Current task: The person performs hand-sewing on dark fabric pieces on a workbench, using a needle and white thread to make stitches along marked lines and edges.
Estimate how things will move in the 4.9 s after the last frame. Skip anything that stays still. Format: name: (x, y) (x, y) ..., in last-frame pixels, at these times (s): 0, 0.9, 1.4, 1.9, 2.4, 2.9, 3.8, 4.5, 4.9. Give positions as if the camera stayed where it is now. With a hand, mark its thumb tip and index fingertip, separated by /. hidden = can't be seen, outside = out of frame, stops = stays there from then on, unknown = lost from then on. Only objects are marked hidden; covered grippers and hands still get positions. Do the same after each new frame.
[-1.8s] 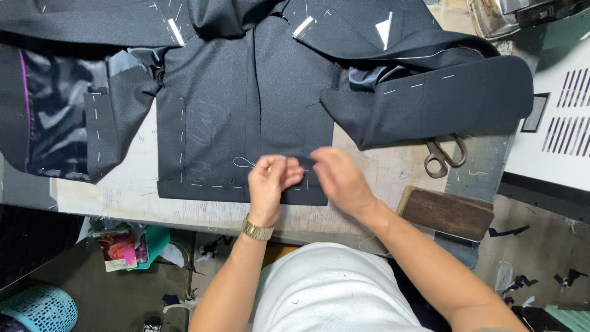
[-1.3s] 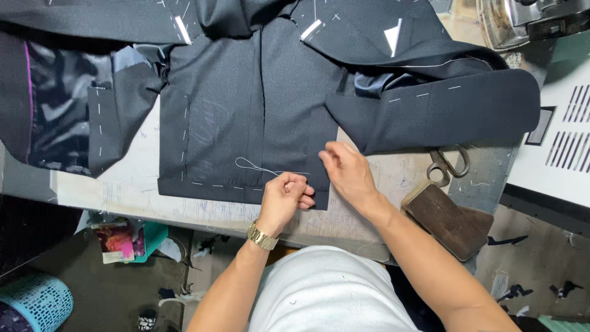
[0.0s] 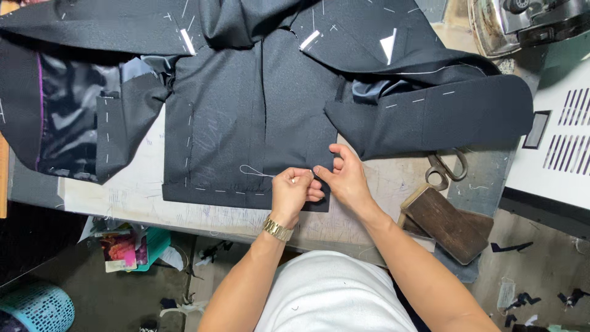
needle with white thread: (308, 172) (309, 160) (213, 141) (175, 156) (308, 156) (310, 152) (308, 143) (226, 113) (175, 116)
left hand: (311, 176)/(314, 177) (311, 158)/(311, 155) (181, 133)/(184, 136) (141, 150)/(151, 156) (310, 165)/(310, 163) (313, 155)/(314, 156) (308, 144)/(308, 146) (190, 101)/(192, 104) (138, 108)/(150, 117)
right hand: (319, 169)/(332, 149) (324, 158)/(330, 143) (326, 155)/(330, 142) (323, 154)/(330, 140) (318, 149)/(329, 124) (318, 150)/(329, 128) (322, 138)/(330, 124) stops

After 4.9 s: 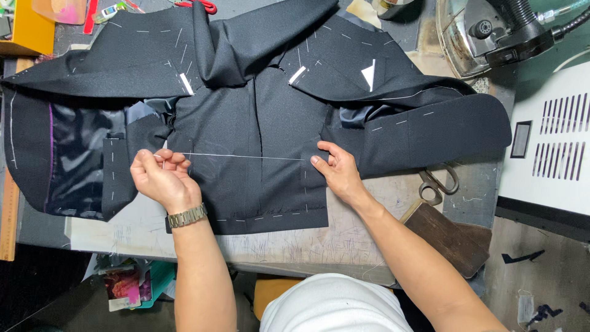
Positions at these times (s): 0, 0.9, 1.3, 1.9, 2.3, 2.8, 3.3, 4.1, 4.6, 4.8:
needle with white thread: (175, 154) (303, 156) (305, 150) (307, 154) (304, 135) (269, 121) (207, 121) (304, 142) stops
left hand: (142, 149)/(152, 157) (305, 163)/(305, 162) (305, 153)/(307, 154) (303, 157)/(307, 159) (305, 137)/(303, 135) (244, 105)/(246, 106) (167, 113)/(170, 114) (306, 151)/(308, 150) stops
right hand: (317, 160)/(321, 147) (314, 148)/(331, 129) (315, 148)/(332, 131) (315, 136)/(325, 127) (316, 139)/(325, 128) (318, 135)/(326, 124) (317, 133)/(324, 123) (315, 136)/(326, 124) stops

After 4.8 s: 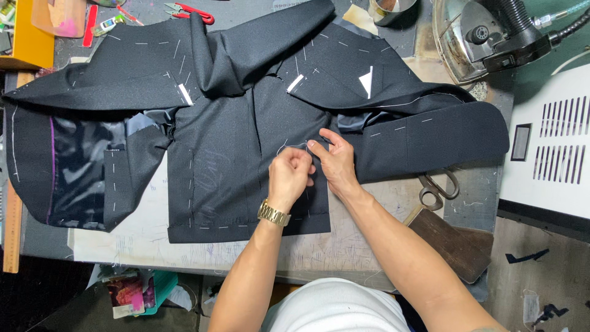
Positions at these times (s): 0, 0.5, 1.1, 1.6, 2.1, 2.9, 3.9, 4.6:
needle with white thread: (303, 148) (305, 138) (204, 142) (299, 150) (301, 149) (303, 152) (307, 140) (232, 140)
left hand: (304, 156)/(308, 158) (297, 130)/(302, 133) (168, 141)/(172, 141) (302, 160)/(304, 158) (302, 156)/(306, 156) (299, 163)/(303, 167) (309, 139)/(306, 138) (196, 125)/(201, 125)
right hand: (311, 143)/(321, 130) (315, 144)/(323, 131) (316, 140)/(324, 130) (313, 141)/(324, 129) (311, 143)/(323, 130) (312, 144)/(322, 132) (318, 146)/(328, 131) (435, 195)/(431, 182)

